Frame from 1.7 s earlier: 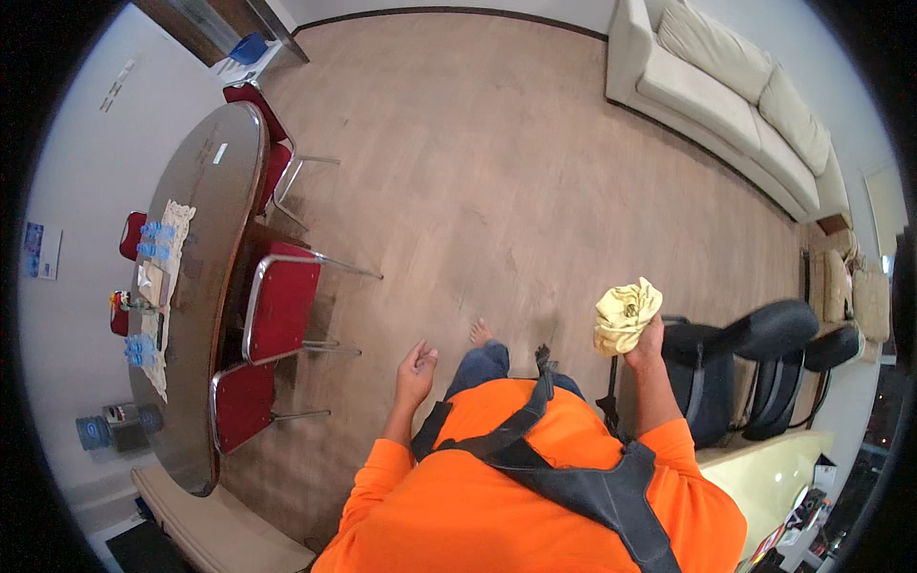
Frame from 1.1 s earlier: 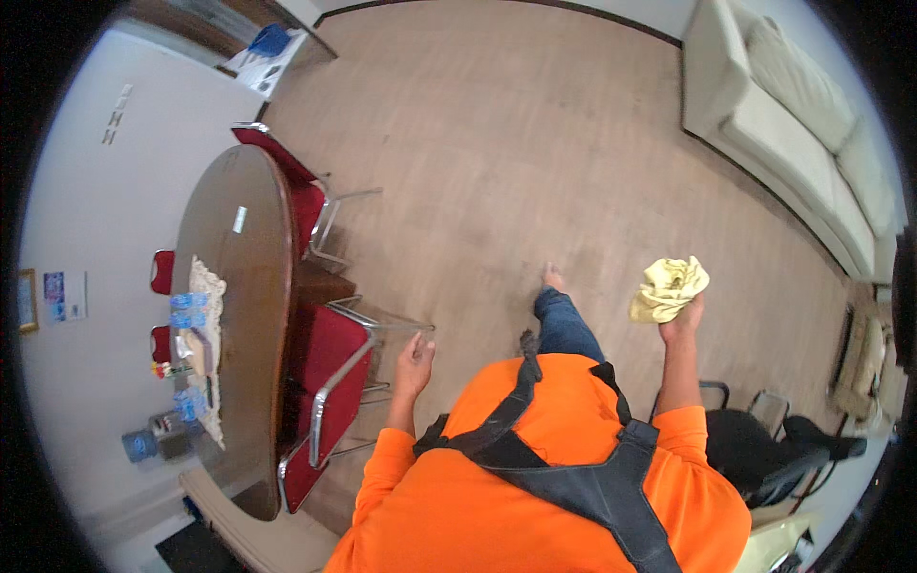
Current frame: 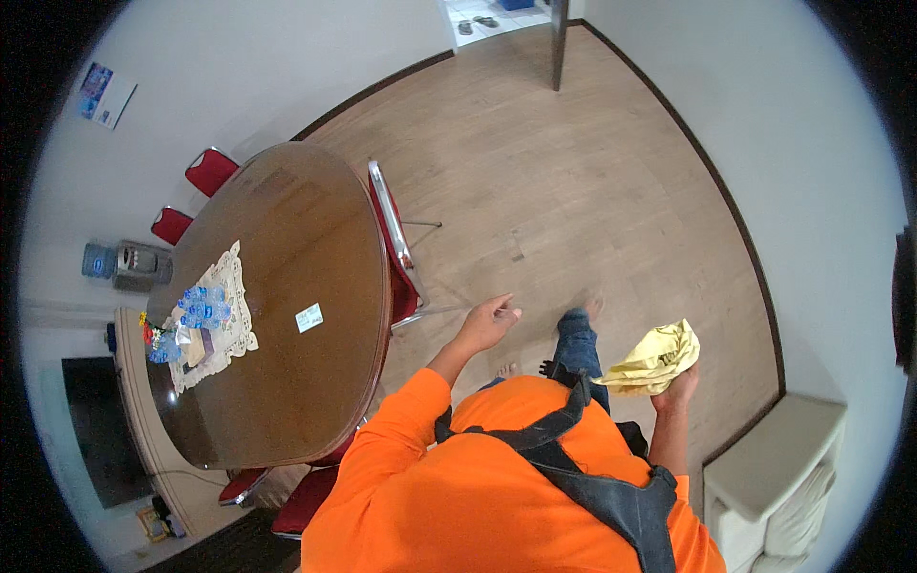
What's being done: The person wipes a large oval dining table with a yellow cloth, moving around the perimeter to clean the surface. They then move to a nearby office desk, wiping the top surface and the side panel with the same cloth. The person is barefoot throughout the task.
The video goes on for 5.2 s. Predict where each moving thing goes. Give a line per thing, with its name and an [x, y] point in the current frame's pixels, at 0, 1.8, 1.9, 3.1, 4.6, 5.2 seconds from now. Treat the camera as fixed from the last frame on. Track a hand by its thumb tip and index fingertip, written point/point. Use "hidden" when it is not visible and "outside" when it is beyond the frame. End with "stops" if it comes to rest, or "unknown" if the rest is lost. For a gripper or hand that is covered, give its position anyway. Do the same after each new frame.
yellow cloth: [655, 358] [522, 10] [521, 7] outside hidden hidden
dark wooden door with glass panel: [559, 43] [559, 43] [559, 43] outside outside outside
left hand: [515, 315]/[506, 299] [442, 85]/[440, 96] [442, 85]/[439, 95] [591, 10]/[598, 17] outside outside
right hand: [691, 348]/[674, 329] [514, 2]/[515, 8] [513, 0]/[515, 6] outside outside outside

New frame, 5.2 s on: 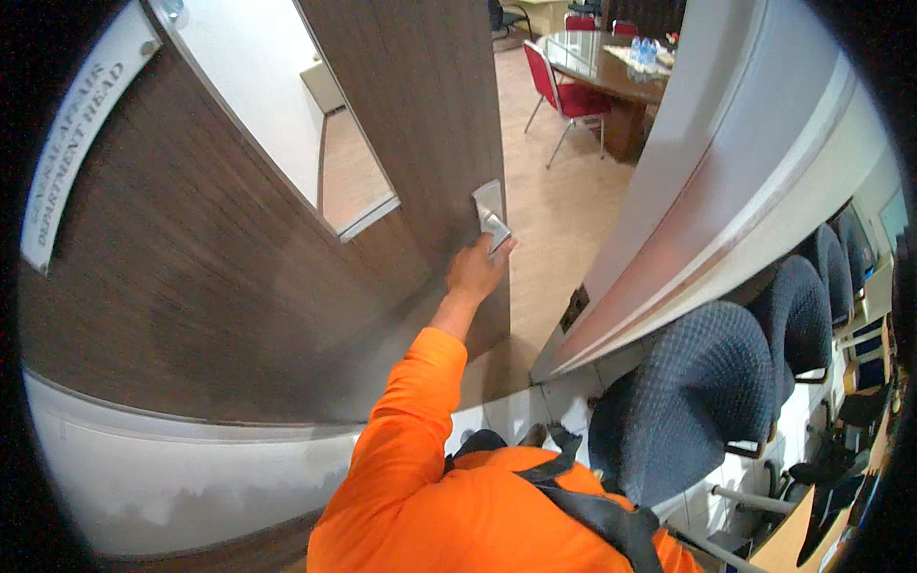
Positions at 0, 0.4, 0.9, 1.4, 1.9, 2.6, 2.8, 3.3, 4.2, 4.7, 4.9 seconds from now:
yellow cloth: hidden [592, 481] [576, 477] [568, 489] [545, 538] [545, 534] [545, 552] outside [575, 568] outside outside
dark wooden door with glass panel: [272, 272] [304, 298] [297, 321] [281, 303] [283, 275] [291, 308] [298, 336] [480, 341] [535, 318] stops
left hand: [512, 243]/[490, 239] [536, 286]/[513, 284] [545, 338]/[519, 335] [543, 343]/[515, 333] [553, 347]/[532, 331] [541, 340]/[520, 315] [547, 330]/[517, 316] [539, 329]/[512, 295] [613, 512]/[622, 494] [619, 572]/[616, 570] outside
right hand: [591, 462]/[595, 464] [584, 474]/[592, 474] [569, 472]/[574, 471] [565, 480]/[568, 485] [549, 524]/[552, 532] [551, 522]/[552, 530] [548, 545]/[547, 549] [561, 571]/outside outside/[577, 569] outside outside

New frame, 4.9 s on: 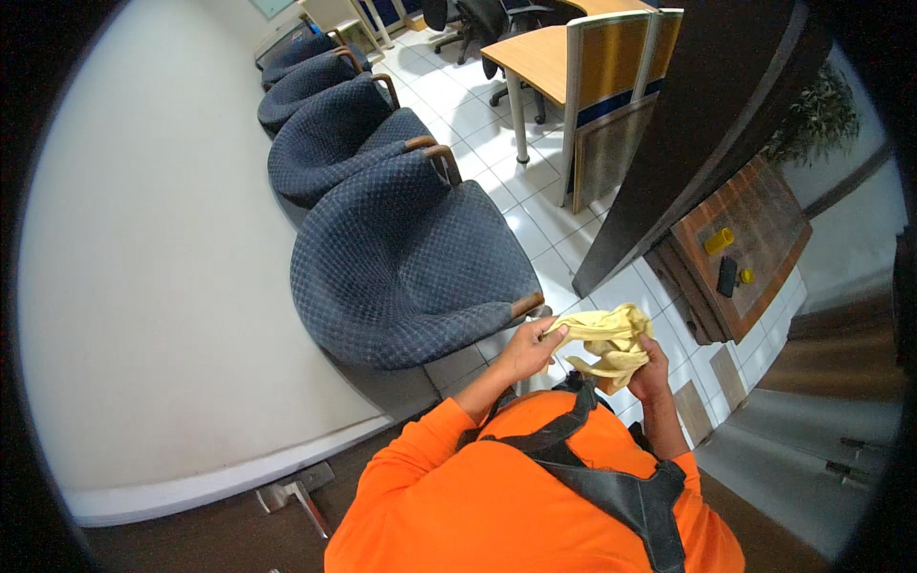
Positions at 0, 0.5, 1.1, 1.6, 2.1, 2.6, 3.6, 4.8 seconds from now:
yellow cloth: [608, 341] [611, 326] [593, 338] [592, 346] [592, 346] [590, 357] [601, 476] hidden
left hand: [566, 327]/[572, 325] [570, 316]/[570, 314] [568, 335]/[572, 336] [572, 342]/[580, 336] [575, 313]/[587, 318] [554, 366]/[571, 348] [527, 374]/[526, 358] [489, 411]/[473, 402]
right hand: [642, 336]/[620, 327] [642, 314]/[623, 318] [618, 338]/[608, 321] [630, 346]/[612, 328] [628, 353]/[606, 342] [615, 363]/[594, 340] [628, 482]/[619, 466] [564, 452]/[561, 453]

